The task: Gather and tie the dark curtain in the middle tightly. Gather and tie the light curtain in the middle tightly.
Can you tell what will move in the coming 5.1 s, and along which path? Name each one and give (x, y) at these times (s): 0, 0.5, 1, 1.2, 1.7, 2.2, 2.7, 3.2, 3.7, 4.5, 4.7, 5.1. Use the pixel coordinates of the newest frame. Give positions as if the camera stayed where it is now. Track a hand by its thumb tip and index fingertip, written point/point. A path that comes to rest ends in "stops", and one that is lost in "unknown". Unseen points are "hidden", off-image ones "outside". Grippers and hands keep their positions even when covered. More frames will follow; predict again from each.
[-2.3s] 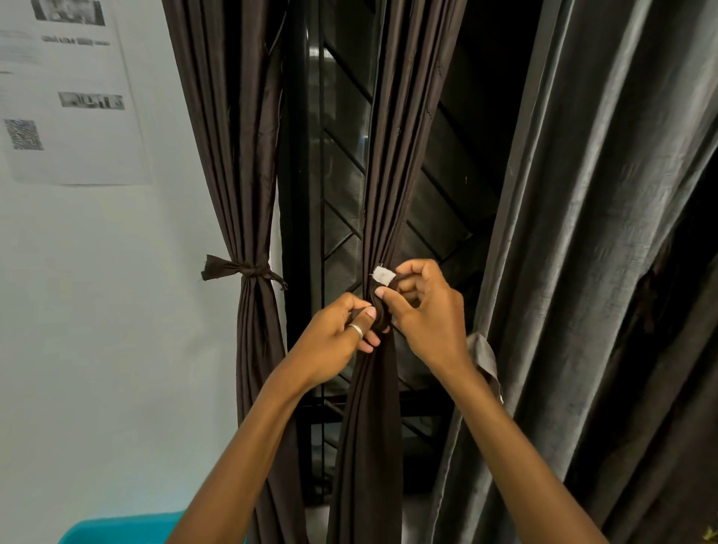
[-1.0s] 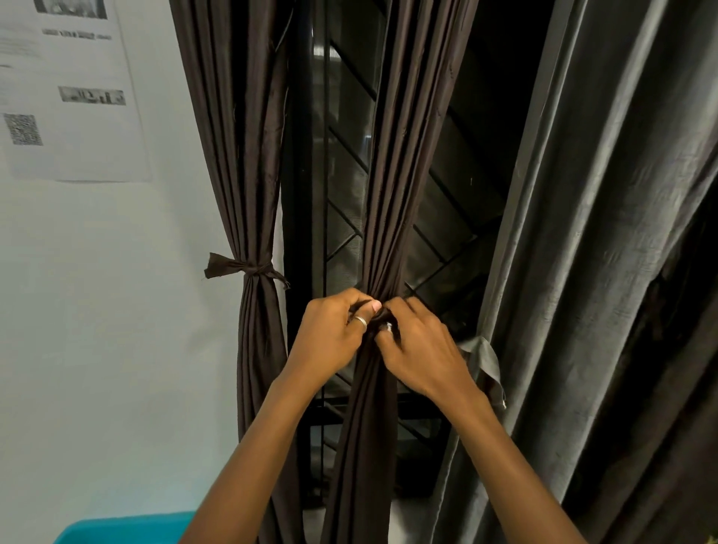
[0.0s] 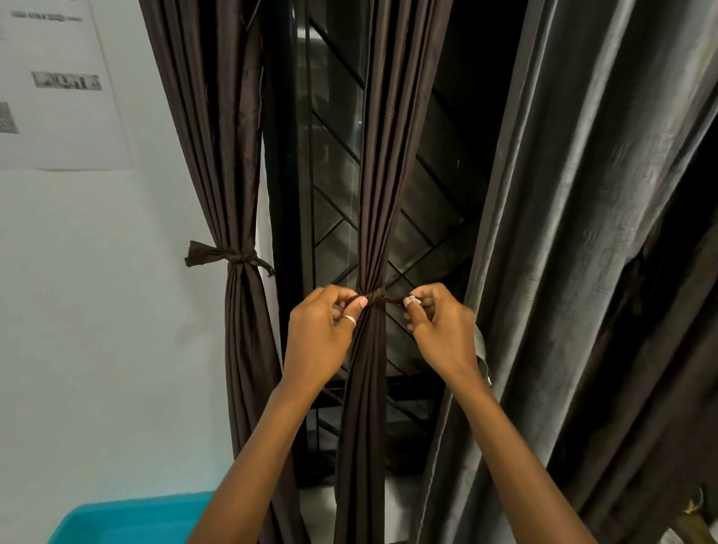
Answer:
dark brown curtain: (375, 258) (389, 304) stops
light grey curtain: (555, 247) (555, 247) (555, 247) (555, 247) (555, 247) (589, 270) (685, 270) (655, 278) (623, 278) (666, 304) (660, 304) (637, 300)
brown fabric tie: (378, 297) (392, 276) stops
light grey fabric tie: (481, 348) (481, 348) (481, 348) (481, 348) (481, 348) (476, 327) hidden hidden hidden (626, 403) stops
left hand: (361, 299)/(357, 298) (388, 345)/(372, 331) (432, 376)/(426, 375) (441, 381)/(439, 383) (458, 366)/(458, 364) (485, 360)/(490, 359) (519, 348)/(501, 355) (486, 359)/(490, 390) (466, 365)/(461, 362) (502, 371)/(499, 364) (509, 356)/(497, 355) (495, 348)/(483, 347)
right hand: (411, 300)/(410, 297) (431, 350)/(431, 342) (471, 405)/(463, 403) (479, 404)/(473, 401) (493, 377)/(486, 369) (463, 322)/(465, 319) (510, 364)/(492, 374) (518, 382)/(508, 365) (568, 348)/(577, 357) (511, 377)/(503, 375) (506, 380)/(496, 373) (584, 360)/(623, 345)

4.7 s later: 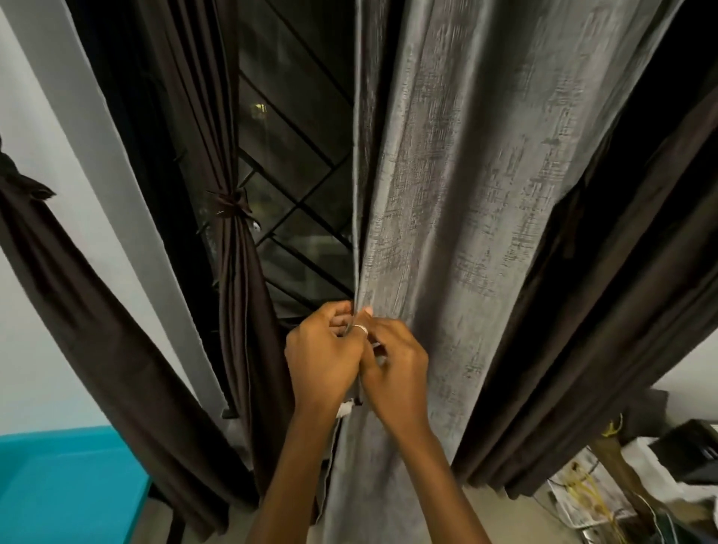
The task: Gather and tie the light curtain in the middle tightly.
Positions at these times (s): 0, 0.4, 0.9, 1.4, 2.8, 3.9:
light grey curtain: (438, 247) (431, 243) (436, 248) (448, 240) (477, 236) (447, 237)
left hand: (364, 305)/(355, 304) (351, 295)/(345, 293) (369, 305)/(371, 315) (391, 309)/(387, 313) (410, 313)/(410, 325) (411, 315)/(412, 330)
right hand: (361, 332)/(351, 324) (466, 309)/(515, 293) (413, 325)/(414, 334) (387, 334)/(379, 323) (403, 327)/(396, 323) (409, 341)/(404, 333)

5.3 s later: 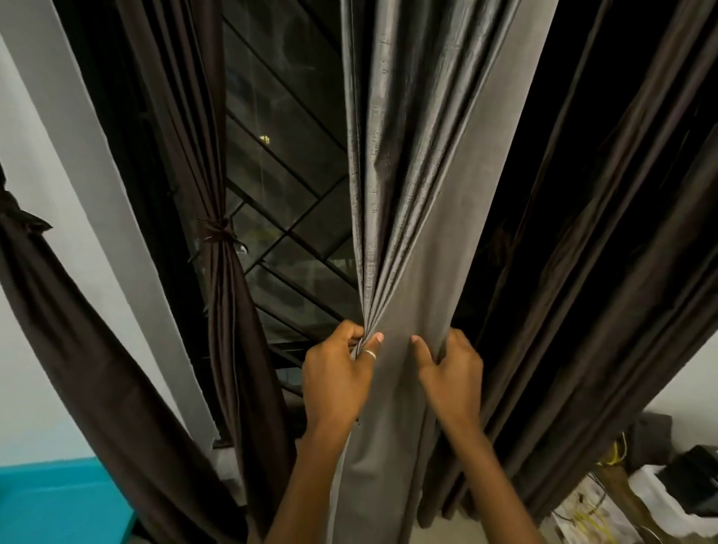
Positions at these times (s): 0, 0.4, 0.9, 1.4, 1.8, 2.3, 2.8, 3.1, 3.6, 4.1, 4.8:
light grey curtain: (406, 264) (411, 267) (399, 265) (391, 266) (390, 265) (387, 270) (386, 271) (385, 275) (379, 273) (390, 272) (389, 265)
light grey fabric tie: (345, 423) (345, 423) (345, 423) (345, 423) (345, 423) (394, 354) (383, 360) (394, 323) (398, 344) (394, 345) (398, 333)
left hand: (379, 333)/(368, 344) (390, 344)/(387, 329) (392, 332)/(384, 333) (386, 340)/(381, 330) (380, 324)/(366, 324) (377, 322)/(368, 315) (375, 327)/(356, 315) (390, 346)/(384, 321) (374, 336)/(368, 328) (395, 335)/(390, 353) (392, 335)/(384, 343)
right hand: (415, 339)/(424, 343) (372, 364)/(391, 334) (401, 364)/(392, 332) (409, 343)/(383, 325) (410, 327)/(401, 332) (402, 348)/(394, 330) (379, 372)/(385, 327) (367, 367)/(383, 322) (377, 372)/(386, 322) (381, 371)/(391, 346) (409, 320)/(406, 319)

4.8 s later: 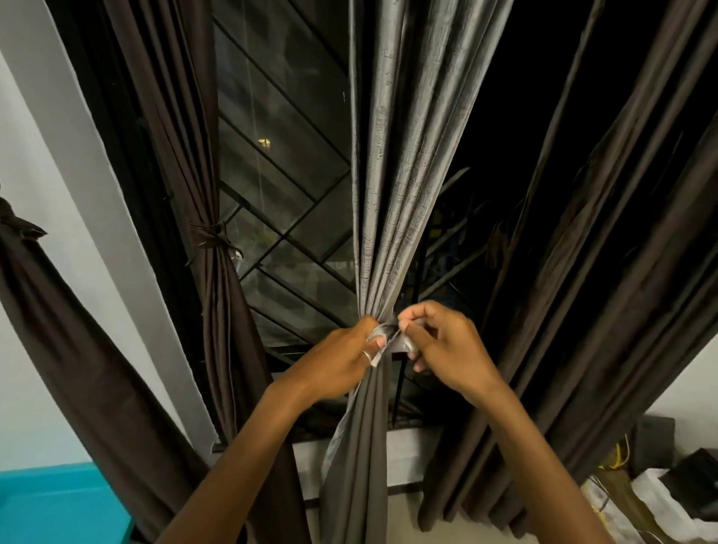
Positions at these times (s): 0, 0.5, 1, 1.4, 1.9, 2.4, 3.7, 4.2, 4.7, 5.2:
light grey curtain: (383, 269) (361, 265) (354, 269) (366, 267) (375, 266) (385, 268) (400, 266) (398, 286) (394, 268) (394, 268)
light grey fabric tie: (388, 339) (364, 323) (359, 324) (368, 336) (375, 334) (378, 338) (391, 326) (401, 310) stops
left hand: (386, 339)/(378, 347) (369, 330)/(373, 334) (366, 319)/(365, 337) (364, 319)/(359, 329) (364, 314)/(360, 340) (369, 330)/(370, 331) (389, 336)/(362, 306) (395, 353)/(378, 326) (396, 364)/(396, 352) (446, 352)/(452, 347)
right hand: (403, 324)/(400, 323) (378, 345)/(374, 310) (358, 338)/(355, 330) (352, 348)/(350, 336) (380, 350)/(380, 344) (389, 342)/(377, 346) (400, 325)/(392, 304) (409, 346)/(418, 332) (431, 377)/(431, 369) (478, 373)/(470, 370)

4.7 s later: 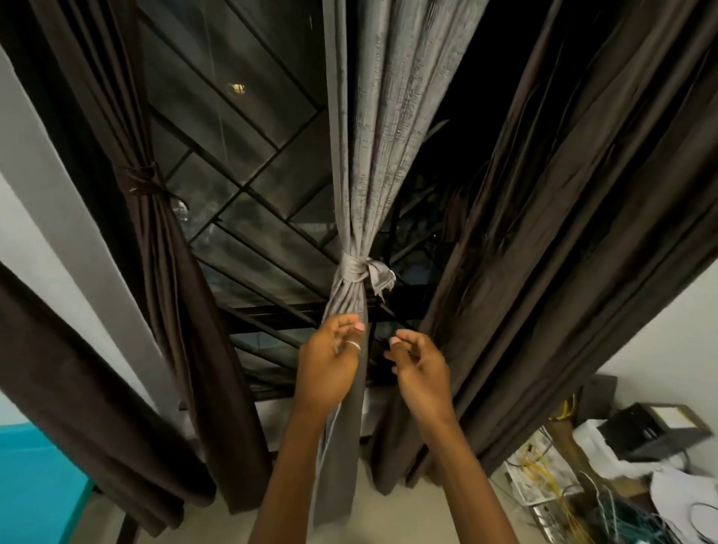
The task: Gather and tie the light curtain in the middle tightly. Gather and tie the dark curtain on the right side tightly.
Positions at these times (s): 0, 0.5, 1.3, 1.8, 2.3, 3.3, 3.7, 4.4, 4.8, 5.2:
dark brown embroidered curtain: (516, 230) (516, 230) (575, 214) (564, 210) (567, 211) (602, 219) (607, 219) (583, 218) (600, 225) (618, 227)
left hand: (357, 327)/(358, 315) (409, 316)/(415, 311) (503, 315)/(495, 303) (476, 272)/(458, 274) (465, 271)/(467, 292) (529, 295)/(519, 315) (504, 284)/(510, 310) (486, 282)/(498, 308) (509, 291)/(518, 314) (524, 281)/(525, 316)
right hand: (394, 340)/(394, 333) (441, 337)/(433, 334) (506, 277)/(518, 259) (462, 311)/(455, 311) (535, 264)/(569, 246) (508, 322)/(500, 306) (519, 315)/(516, 292) (591, 286)/(585, 294) (507, 309)/(498, 303) (511, 320)/(503, 316)

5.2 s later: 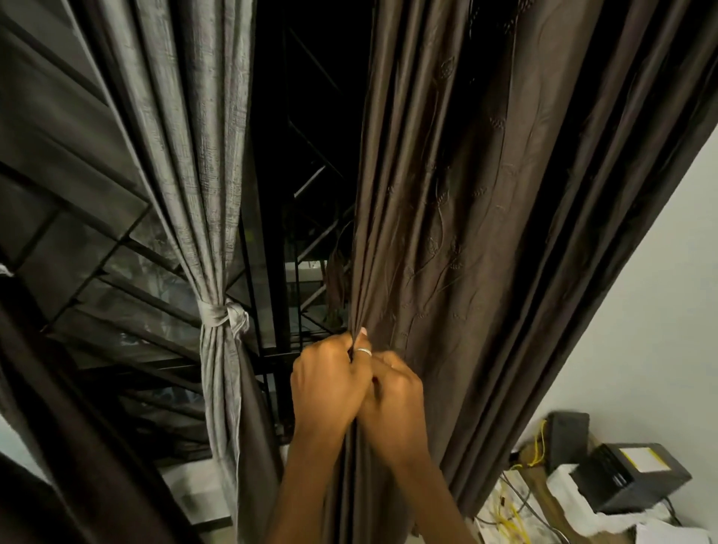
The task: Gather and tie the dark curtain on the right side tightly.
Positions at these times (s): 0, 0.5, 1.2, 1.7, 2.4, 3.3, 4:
dark brown embroidered curtain: (421, 275) (415, 288) (399, 287) (397, 287) (388, 267) (400, 249) (400, 251)
left hand: (363, 332)/(352, 372) (349, 334)/(333, 380) (373, 340)/(373, 368) (384, 328)/(367, 367) (370, 340)/(375, 345) (371, 279)/(367, 261) (384, 267)/(367, 227)
right hand: (358, 374)/(347, 370) (456, 332)/(479, 323) (376, 362)/(372, 359) (379, 369)/(376, 380) (409, 256)/(391, 255) (396, 258)/(402, 261) (405, 269)/(392, 251)

